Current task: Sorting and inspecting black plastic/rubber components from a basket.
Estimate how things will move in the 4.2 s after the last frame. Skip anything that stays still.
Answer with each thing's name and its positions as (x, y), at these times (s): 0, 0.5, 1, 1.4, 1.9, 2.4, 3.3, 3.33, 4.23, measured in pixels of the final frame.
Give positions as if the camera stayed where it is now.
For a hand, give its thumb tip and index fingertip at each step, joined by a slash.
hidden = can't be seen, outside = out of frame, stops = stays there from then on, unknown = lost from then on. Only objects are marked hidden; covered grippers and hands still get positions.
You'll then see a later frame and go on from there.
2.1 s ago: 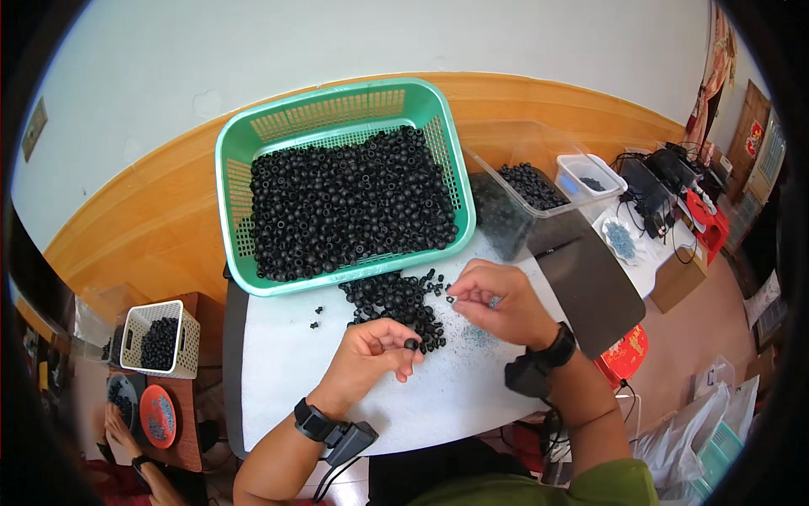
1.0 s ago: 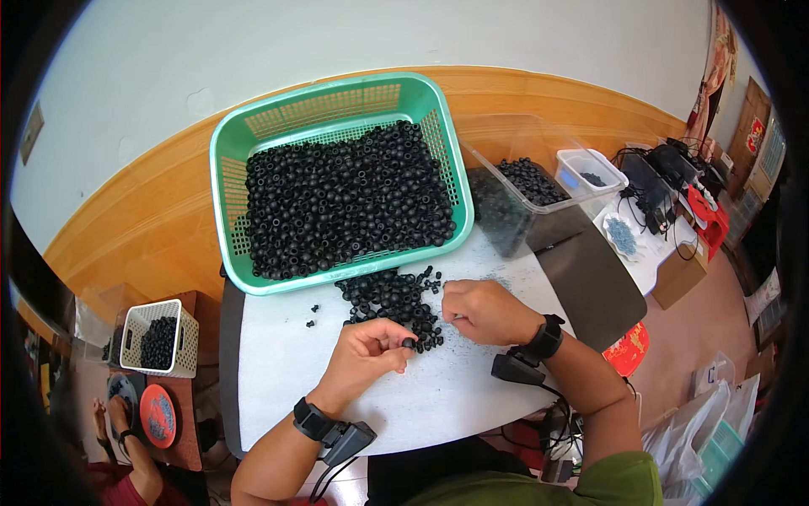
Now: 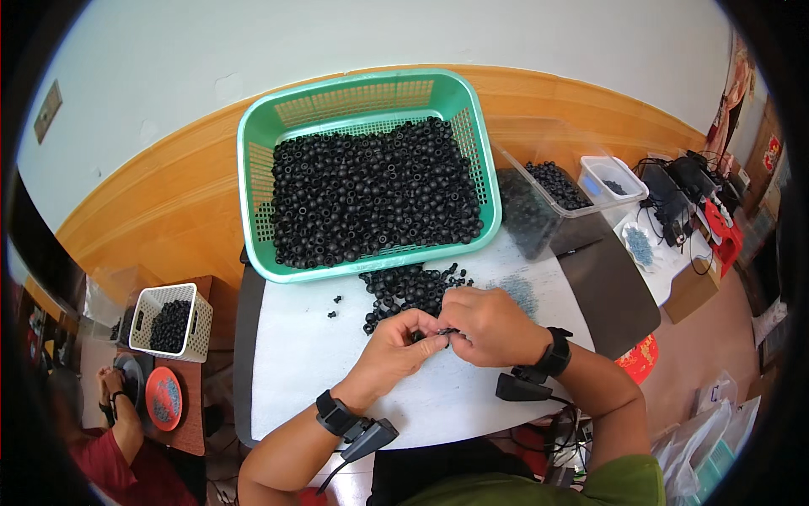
black rounded rubber cap: (417, 336) (413, 336) (426, 336) (430, 331) (432, 328) (430, 329) (428, 326) (425, 326) (436, 337)
right hand: (457, 330)/(452, 324) (480, 318)/(474, 309) (448, 330)/(448, 320) (457, 324)/(458, 316) (449, 335)/(450, 325) (445, 334)/(441, 327) (456, 332)/(457, 326) (460, 334)/(462, 328) (458, 333)/(448, 326)

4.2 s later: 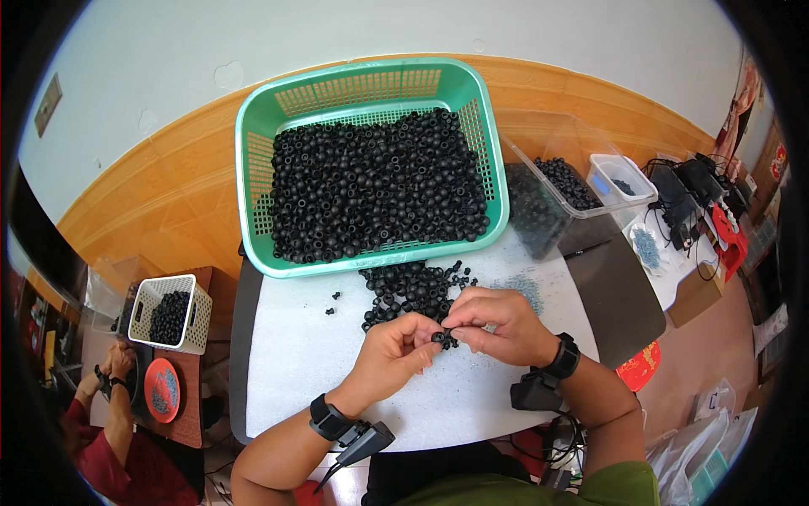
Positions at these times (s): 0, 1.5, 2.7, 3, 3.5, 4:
black rounded rubber cap: (437, 338) (436, 338) (528, 236) hidden hidden hidden
left hand: (441, 348)/(443, 335) (440, 346)/(441, 340) (401, 308)/(407, 304) (381, 284)/(389, 286) (396, 298)/(403, 302) (434, 336)/(437, 313)
right hand: (460, 335)/(450, 328) (450, 337)/(454, 336) (520, 246)/(530, 229) (574, 183)/(582, 172) (459, 325)/(458, 321) (453, 336)/(437, 322)

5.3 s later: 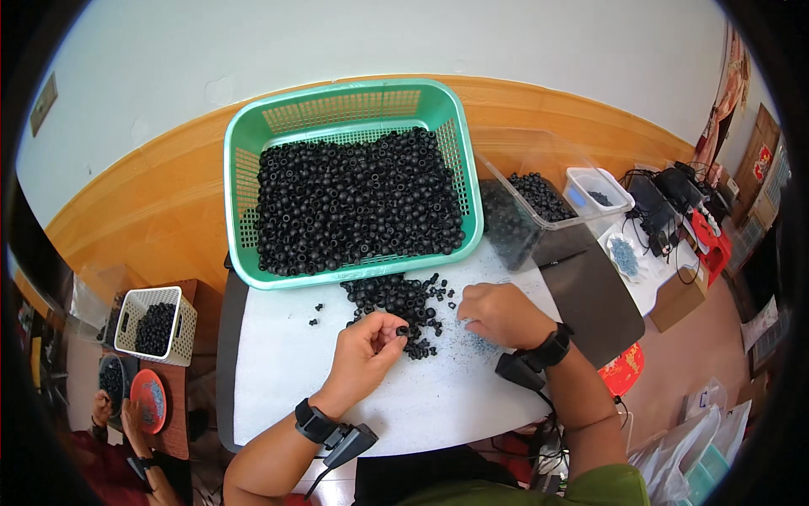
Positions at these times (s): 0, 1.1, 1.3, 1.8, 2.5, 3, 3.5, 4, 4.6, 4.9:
black rounded rubber cap: (402, 331) (416, 343) (416, 341) (411, 336) (414, 337) (421, 342) (420, 340) (419, 341) (417, 341) (421, 347)
left hand: (403, 341)/(405, 330) (416, 351)/(420, 339) (415, 351)/(419, 339) (413, 345)/(416, 332) (416, 346)/(420, 335) (424, 351)/(425, 338) (423, 352)/(423, 340) (424, 349)/(423, 343) (420, 350)/(420, 345) (424, 354)/(427, 349)
right hand: (471, 324)/(467, 317) (428, 346)/(430, 340) (442, 316)/(449, 309) (444, 331)/(442, 326) (431, 340)/(426, 324) (437, 339)/(432, 325) (432, 337)/(427, 325) (429, 340)/(431, 334) (431, 344)/(427, 333) (433, 352)/(432, 343)

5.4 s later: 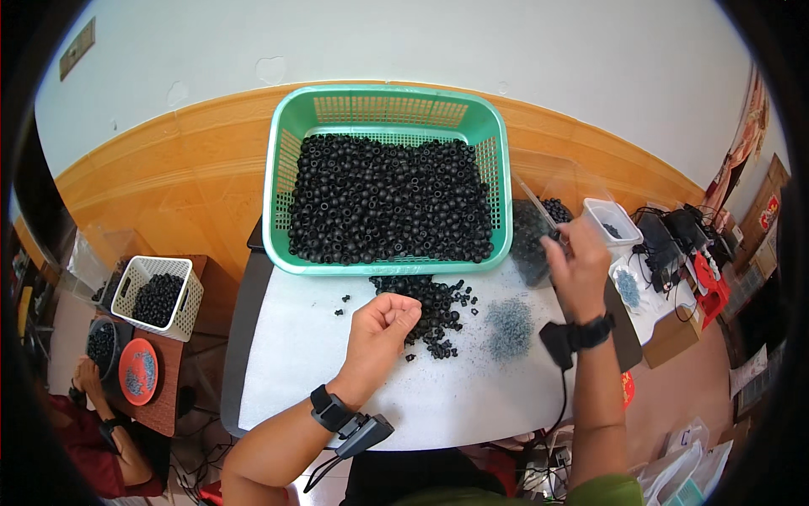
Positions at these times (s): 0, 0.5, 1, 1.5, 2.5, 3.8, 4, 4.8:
black rounded rubber cap: hidden (451, 316) (443, 330) (435, 337) (420, 337) (410, 334) (411, 336) (418, 336)
left hand: (418, 312)/(423, 311) (406, 306)/(411, 310) (437, 336)/(439, 331) (435, 349)/(441, 335) (416, 324)/(432, 323) (432, 333)/(433, 329) (434, 335)/(434, 331) (430, 327)/(435, 340)
right hand: (544, 247)/(558, 238) (461, 320)/(460, 307) (447, 337)/(448, 322) (509, 326)/(508, 317) (475, 320)/(478, 318) (443, 330)/(444, 332) (444, 328)/(445, 331) (461, 333)/(460, 324)

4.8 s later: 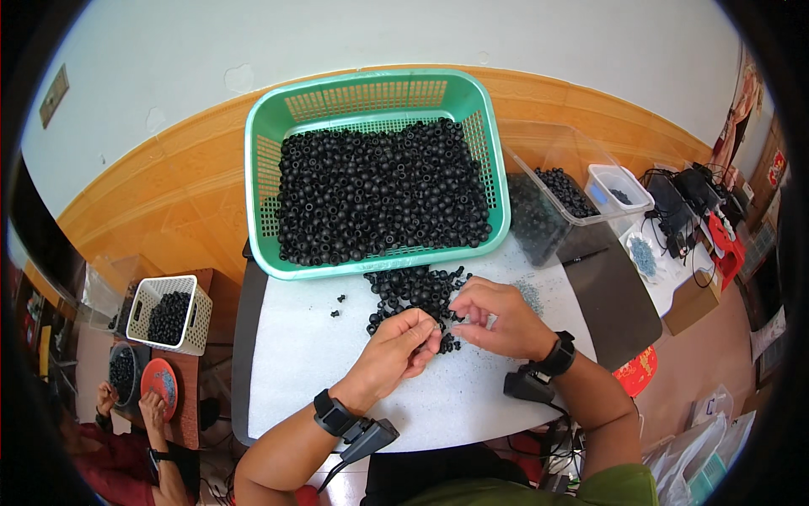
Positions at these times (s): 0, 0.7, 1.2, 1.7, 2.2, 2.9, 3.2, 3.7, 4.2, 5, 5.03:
black rounded rubber cap: (419, 331) (424, 330) (432, 332) (436, 340) (436, 338) (435, 345) (437, 347) (449, 344) (443, 345) (439, 337) (438, 337)
left hand: (430, 321)/(437, 334) (429, 338)/(446, 320) (432, 339)/(442, 328) (438, 349)/(437, 335) (441, 349)/(438, 337) (448, 355)/(427, 352) (451, 359)/(430, 355) (445, 349)/(446, 342) (441, 351)/(446, 339) stops
right hand: (465, 324)/(462, 315) (461, 321)/(461, 313) (458, 333)/(453, 326) (458, 343)/(454, 334) (454, 345)/(449, 336) (452, 349)/(447, 341) (450, 354)/(446, 340) (462, 350)/(448, 336) (459, 347)/(452, 337) (456, 339)/(452, 333) (456, 339)/(453, 333)

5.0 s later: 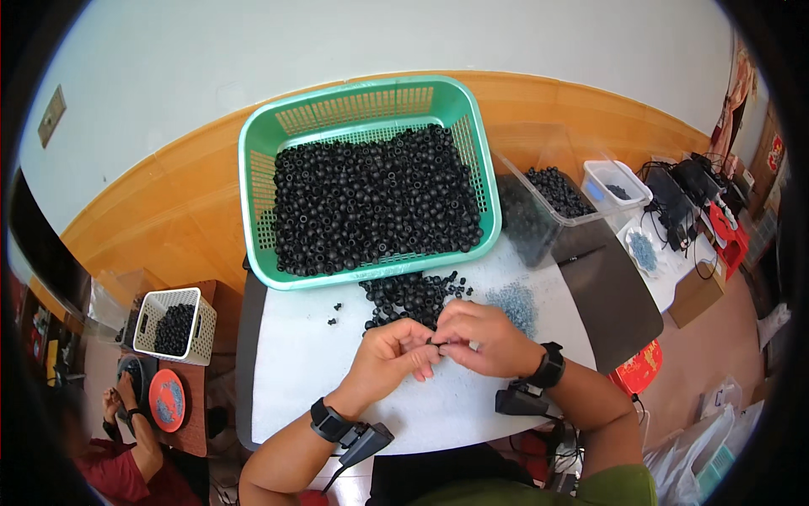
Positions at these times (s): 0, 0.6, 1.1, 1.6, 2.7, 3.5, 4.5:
black rounded rubber cap: (431, 342) (414, 333) (417, 330) (419, 333) (438, 343) (444, 350) (444, 359)
left hand: (433, 350)/(437, 341) (415, 340)/(418, 330) (419, 339)/(421, 331) (422, 341)/(424, 334) (438, 354)/(443, 345) (444, 361)/(445, 351) (442, 363)/(447, 357)
right hand: (448, 344)/(444, 337) (467, 355)/(467, 348) (458, 354)/(460, 347) (461, 353)/(458, 344) (449, 345)/(450, 335) (455, 351)/(448, 342) (445, 366)/(447, 348)

